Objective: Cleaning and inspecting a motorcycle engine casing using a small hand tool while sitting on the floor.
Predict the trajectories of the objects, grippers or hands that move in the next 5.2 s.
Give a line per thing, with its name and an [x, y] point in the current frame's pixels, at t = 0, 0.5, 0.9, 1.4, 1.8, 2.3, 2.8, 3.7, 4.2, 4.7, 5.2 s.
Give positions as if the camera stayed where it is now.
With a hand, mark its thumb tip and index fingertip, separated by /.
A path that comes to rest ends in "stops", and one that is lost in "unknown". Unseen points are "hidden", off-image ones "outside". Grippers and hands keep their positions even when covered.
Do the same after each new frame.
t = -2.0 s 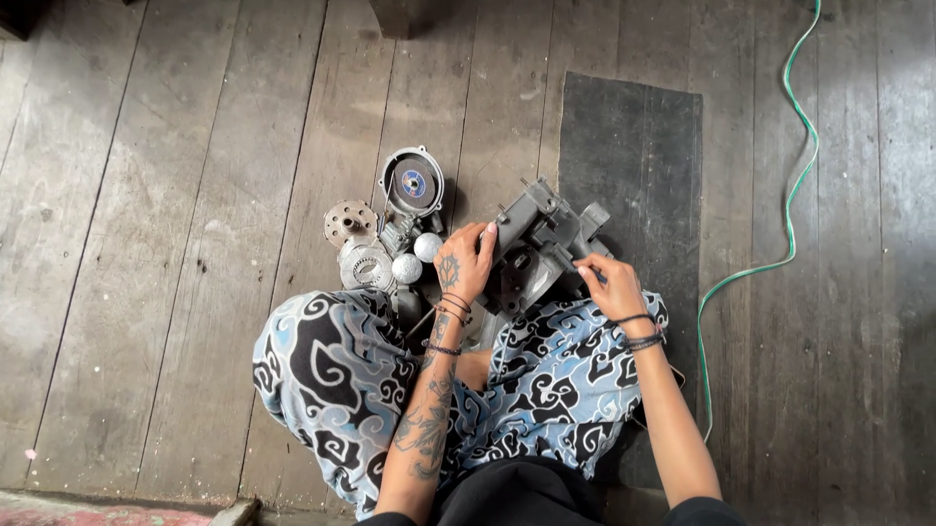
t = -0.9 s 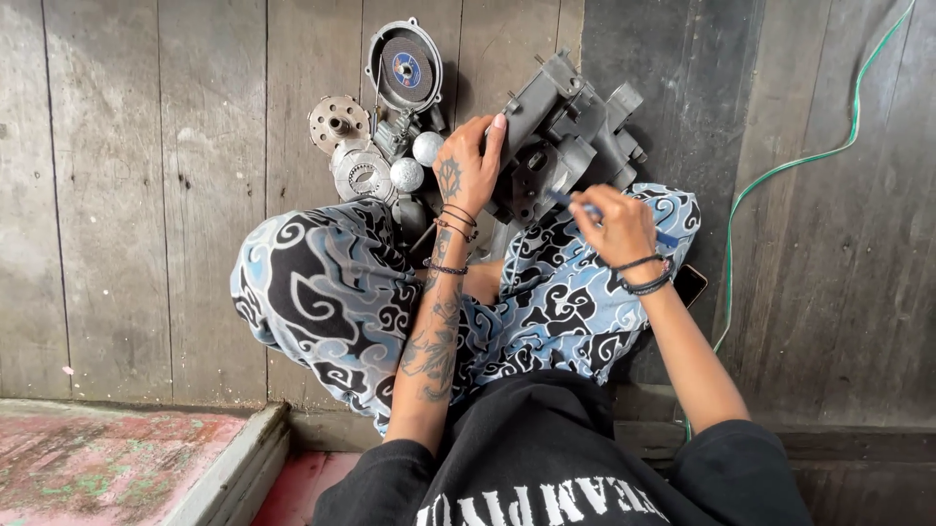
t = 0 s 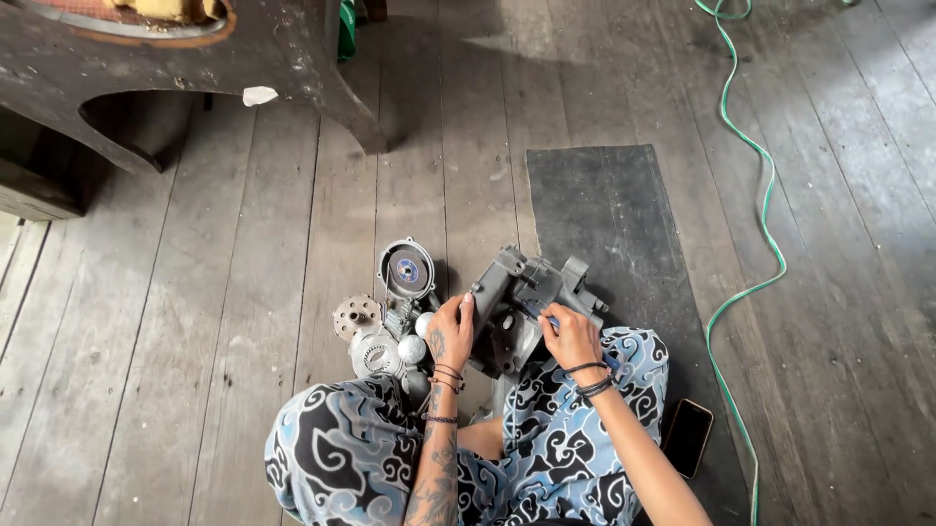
small blue-handled brush: [550, 321] [537, 335] [536, 325] [541, 342] [531, 361] [515, 387] [503, 385] [493, 362] [496, 358] [493, 366] [488, 371]
right hand: [542, 321]/[546, 319] [532, 335]/[533, 335] [528, 323]/[530, 322] [533, 343]/[534, 339] [527, 363]/[530, 360] [513, 391]/[507, 385] [505, 384]/[495, 414] [502, 357]/[484, 389] [503, 355]/[499, 391] [500, 359]/[492, 392] [496, 366]/[487, 404]

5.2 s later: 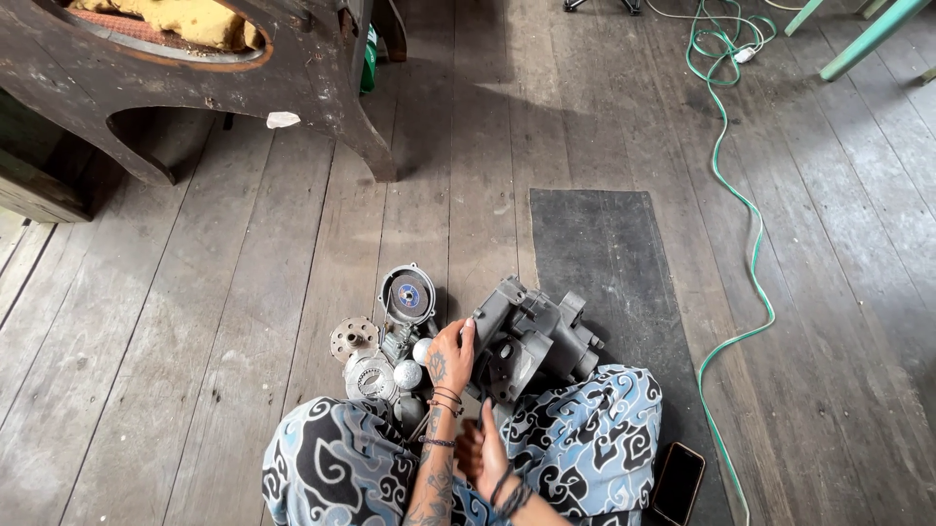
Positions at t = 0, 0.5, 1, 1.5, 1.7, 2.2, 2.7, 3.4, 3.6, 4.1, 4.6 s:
small blue-handled brush: [484, 406] [485, 402] [490, 395] [497, 379] [485, 403] [492, 370] [506, 347] [488, 376] [513, 334] [504, 340] [482, 364]
left hand: [469, 323]/[467, 327] [471, 322]/[467, 325] [471, 322]/[467, 324] [473, 324]/[469, 327] [472, 323]/[469, 325] [463, 319]/[470, 328] [450, 318]/[480, 317] [456, 319]/[477, 319] [459, 320]/[477, 319] [451, 320]/[475, 315] [438, 321]/[468, 308]
right hand: [492, 402]/[482, 441] [494, 396]/[481, 439] [499, 390]/[488, 431] [509, 374]/[497, 411] [492, 399]/[487, 442] [496, 379]/[490, 406] [515, 367]/[507, 344] [490, 381]/[476, 367] [518, 344]/[506, 325] [509, 351]/[496, 335] [490, 366]/[473, 359]

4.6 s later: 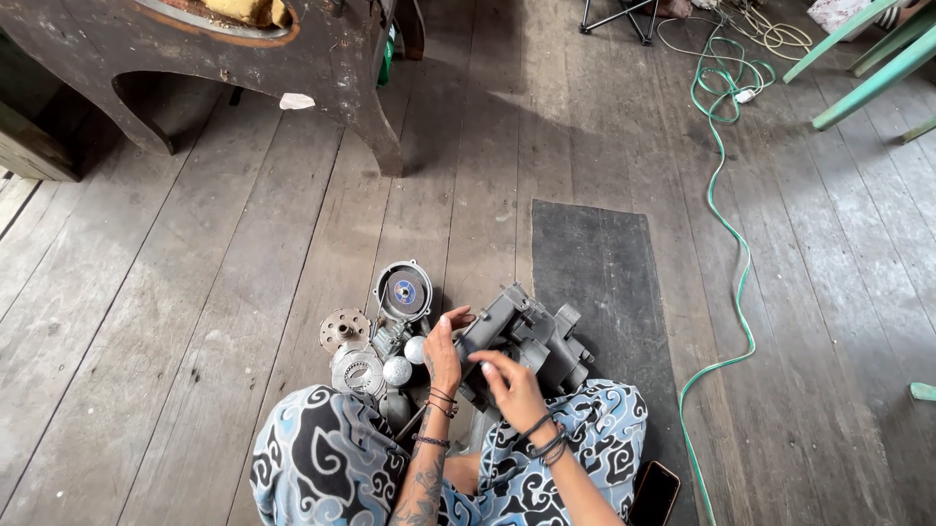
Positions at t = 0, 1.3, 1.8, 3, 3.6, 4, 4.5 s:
small blue-handled brush: [480, 364] [501, 330] [497, 329] [498, 336] [498, 337] [479, 364] [461, 385]
left hand: [440, 317]/[470, 308] [405, 325]/[447, 312] [407, 323]/[453, 311] [406, 323]/[450, 311] [421, 321]/[450, 314] stops
right hand: [487, 367]/[471, 358] [511, 340]/[503, 341] [506, 337]/[498, 340] [506, 348]/[493, 348] [503, 345]/[493, 347] [481, 368]/[471, 371] [466, 393]/[456, 396]

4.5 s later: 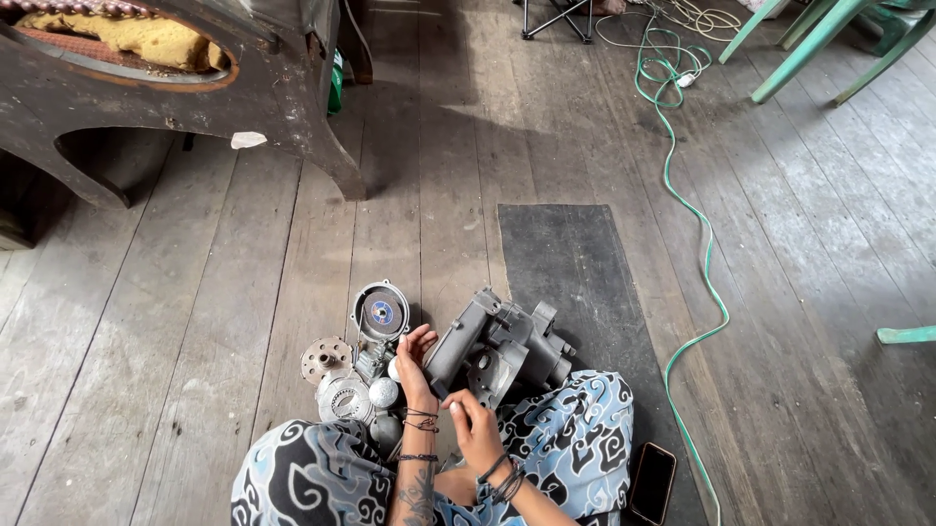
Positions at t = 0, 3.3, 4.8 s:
left hand: [400, 338]/[427, 328] [465, 374]/[447, 330] [463, 377]/[447, 330]
right hand: [452, 404]/[443, 409] [307, 523]/outside [443, 453]/[458, 430]

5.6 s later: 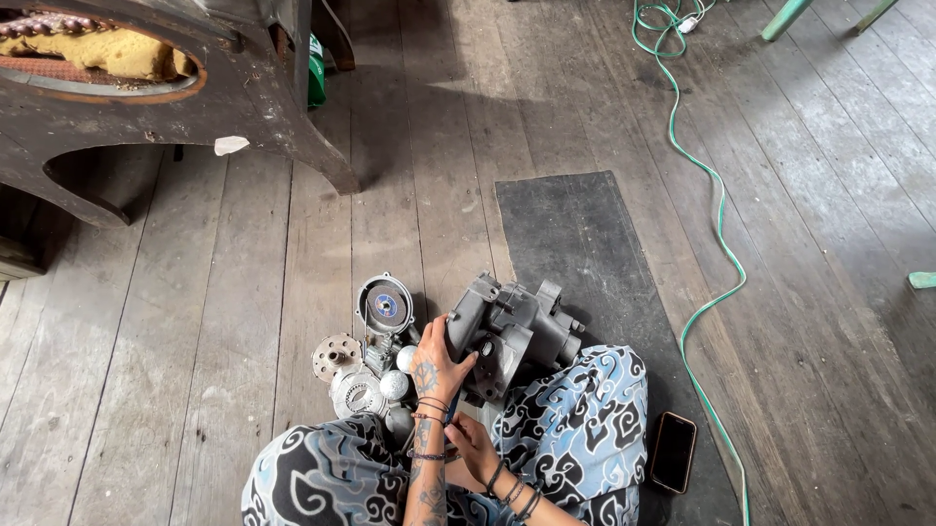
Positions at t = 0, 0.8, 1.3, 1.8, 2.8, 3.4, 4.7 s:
small blue-handled brush: [452, 413] [462, 429] [465, 420] [470, 408] [473, 392] [472, 395] [468, 405]
right hand: [448, 426]/[444, 434] [470, 414]/[456, 449] [469, 416]/[457, 450] [478, 400]/[464, 439] [482, 389]/[469, 426] [479, 397]/[470, 437] [475, 401]/[471, 441]

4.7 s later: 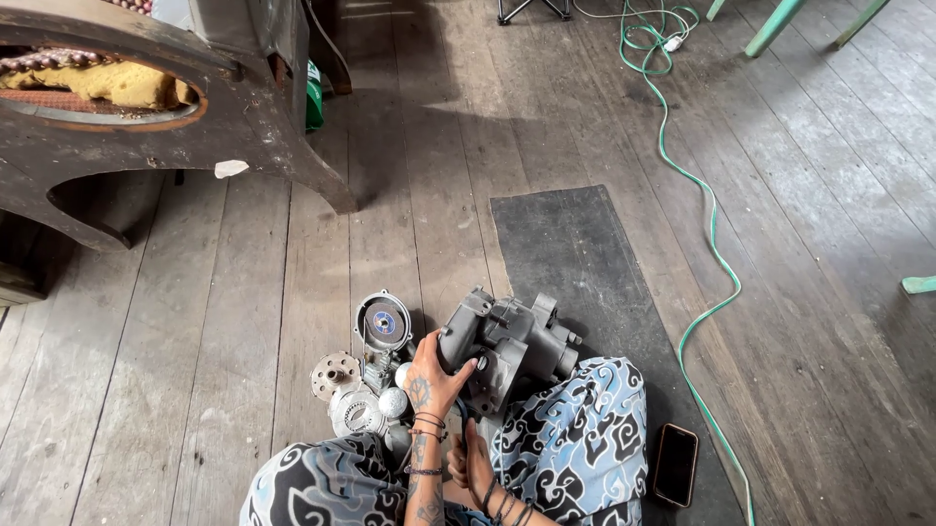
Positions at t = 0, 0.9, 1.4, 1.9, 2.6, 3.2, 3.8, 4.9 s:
small blue-handled brush: [465, 418] [469, 404] [468, 417] [466, 420] [474, 392] [469, 404] [462, 425] [458, 427]
left hand: [473, 361]/[441, 332] [471, 360]/[439, 332] [471, 358]/[441, 330] [469, 355]/[440, 330] [470, 355]/[442, 329] [469, 350]/[440, 331] [452, 341]/[440, 332] [456, 339]/[441, 329]
right hand: [472, 414]/[469, 454] [479, 400]/[464, 438] [478, 411]/[458, 446] [478, 413]/[460, 450] [484, 390]/[468, 427] [478, 402]/[458, 435] [473, 421]/[461, 461] [469, 419]/[460, 459]

